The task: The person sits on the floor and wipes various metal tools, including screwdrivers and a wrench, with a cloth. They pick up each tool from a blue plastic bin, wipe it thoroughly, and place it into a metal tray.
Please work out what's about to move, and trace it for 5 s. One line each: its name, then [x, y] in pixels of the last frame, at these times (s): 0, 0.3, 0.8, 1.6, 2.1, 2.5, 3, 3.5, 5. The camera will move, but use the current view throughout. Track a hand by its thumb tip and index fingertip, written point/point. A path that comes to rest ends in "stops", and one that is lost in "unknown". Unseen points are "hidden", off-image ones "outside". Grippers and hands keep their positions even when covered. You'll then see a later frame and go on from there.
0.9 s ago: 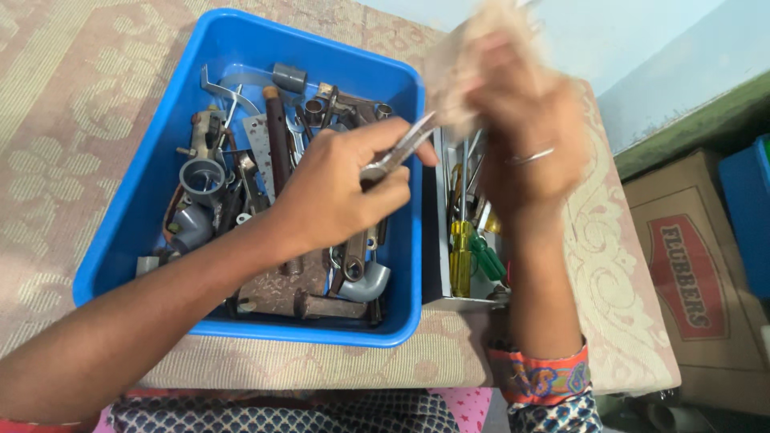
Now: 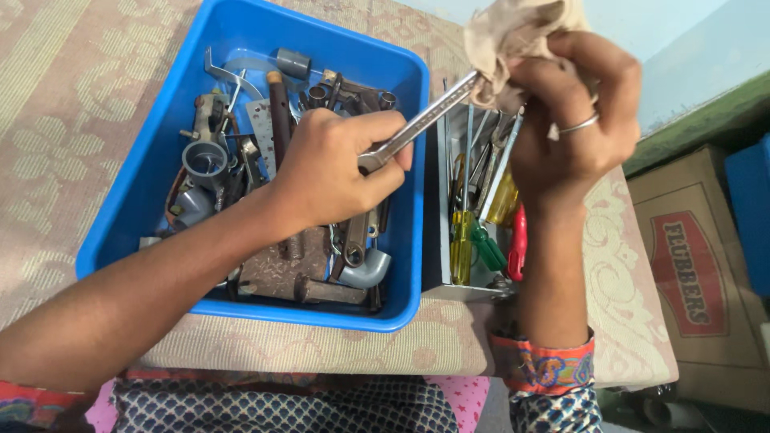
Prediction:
silver open-ended wrench: [467, 88] [453, 96] [464, 93] [448, 99] [423, 76] [430, 86] [451, 94] [433, 80] [446, 94]
beige wiping cloth: [517, 42] [476, 60] [507, 51] [468, 89] [408, 97] [425, 76] [502, 40] [423, 84] [473, 60]
left hand: [395, 160]/[397, 160] [398, 157]/[397, 159] [401, 164]/[398, 162] [397, 171]/[403, 157] [396, 154]/[393, 126] [394, 154]/[387, 141] [400, 156]/[398, 152] [402, 146]/[385, 110] [392, 147]/[389, 121]
right hand: [523, 62]/[513, 57] [478, 80]/[486, 83] [509, 78]/[503, 54] [504, 100]/[524, 70] [404, 157]/[438, 136] [440, 115]/[443, 106] [500, 60]/[492, 51] [429, 136]/[401, 119] [469, 93]/[452, 86]

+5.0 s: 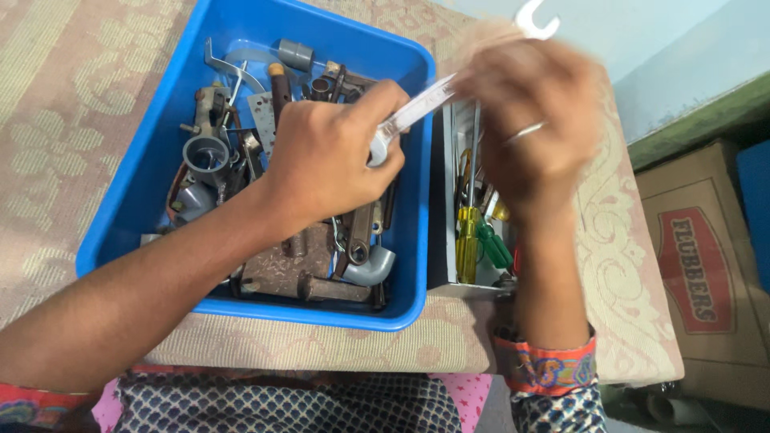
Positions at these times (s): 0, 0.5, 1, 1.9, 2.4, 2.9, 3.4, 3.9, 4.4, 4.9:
silver open-ended wrench: [457, 84] [451, 70] [467, 77] [455, 110] [468, 84] [463, 97] [467, 96] [465, 108] [429, 81] [449, 92]
beige wiping cloth: [487, 48] [419, 81] [532, 28] [522, 39] [444, 88] [497, 59] [546, 28] [555, 22] [438, 61] [512, 33]
left hand: [399, 140]/[396, 112] [393, 131]/[390, 102] [393, 139]/[401, 107] [406, 166]/[402, 154] [386, 134]/[391, 116] [384, 138]/[390, 128] [381, 160]/[397, 157] [411, 180]/[409, 156] [414, 155]/[419, 146] [409, 130]/[394, 116]
right hand: [482, 84]/[464, 75] [446, 114]/[420, 109] [523, 62]/[501, 61] [486, 75]/[489, 83] [436, 129]/[432, 131] [474, 98]/[463, 104] [516, 40]/[520, 44] [495, 58]/[502, 57] [421, 112]/[414, 97] [477, 67]/[465, 56]

